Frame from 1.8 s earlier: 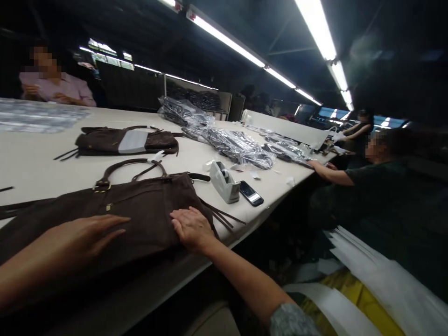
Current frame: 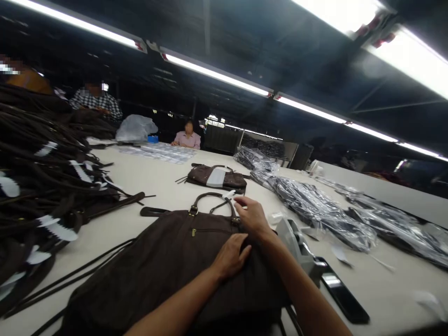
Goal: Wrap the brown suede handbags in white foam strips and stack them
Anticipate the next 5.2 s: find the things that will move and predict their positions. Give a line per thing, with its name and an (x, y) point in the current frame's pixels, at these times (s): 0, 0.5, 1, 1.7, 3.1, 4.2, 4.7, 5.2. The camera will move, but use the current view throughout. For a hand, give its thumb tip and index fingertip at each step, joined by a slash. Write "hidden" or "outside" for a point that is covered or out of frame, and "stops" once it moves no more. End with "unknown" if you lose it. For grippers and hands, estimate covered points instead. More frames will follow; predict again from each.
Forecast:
left hand: (249, 248)/(251, 237) (202, 230)/(206, 225) (168, 223)/(165, 224) (166, 227)/(165, 227) (163, 221)/(166, 221) (168, 219)/(167, 220) (171, 217)/(166, 217) (175, 212)/(170, 209)
right hand: (237, 205)/(232, 201) (225, 224)/(224, 220) (221, 227)/(217, 229) stops

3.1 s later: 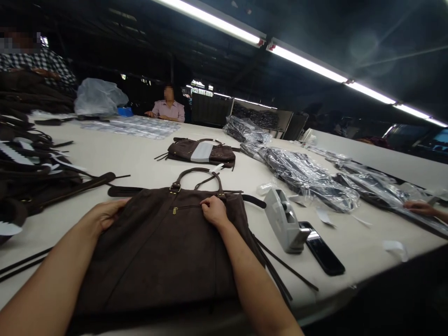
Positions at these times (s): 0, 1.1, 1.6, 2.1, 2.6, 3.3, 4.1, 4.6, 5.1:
left hand: (136, 202)/(140, 202) (139, 200)/(141, 200) (145, 197)/(140, 197) (147, 191)/(143, 189) (149, 219)/(147, 205) (87, 249)/(66, 260) (66, 289)/(94, 253) (179, 287)/(197, 257) (173, 296)/(193, 266)
right hand: (204, 206)/(200, 205) (203, 206)/(198, 205) (203, 206)/(198, 205) (203, 204)/(200, 203) (239, 243)/(246, 225) (251, 244)/(256, 228) (253, 260)/(232, 245) (251, 253)/(236, 241) (240, 291)/(237, 254)

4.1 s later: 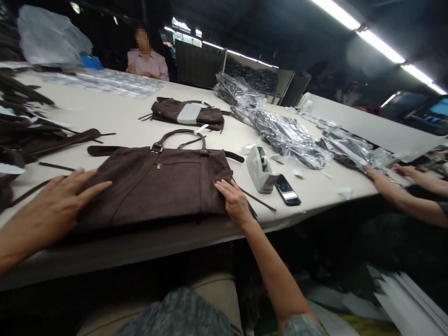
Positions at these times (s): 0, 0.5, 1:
left hand: (80, 206)/(95, 187) (170, 208)/(184, 194) (166, 215)/(181, 199)
right hand: (228, 194)/(212, 185) (227, 190)/(215, 183) (216, 211)/(215, 189)

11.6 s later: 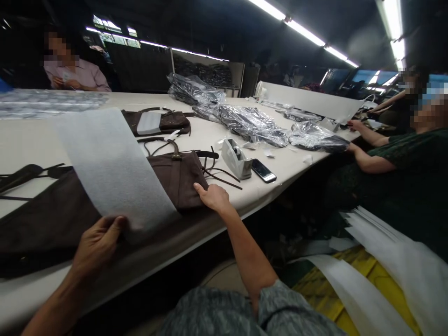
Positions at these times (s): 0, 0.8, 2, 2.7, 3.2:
brown suede handbag: (115, 205) (122, 200) (131, 166) stops
white foam strip: (115, 173) (144, 178) hidden hidden (157, 194)
left hand: (129, 217)/(127, 222) (130, 198)/(125, 203) unknown

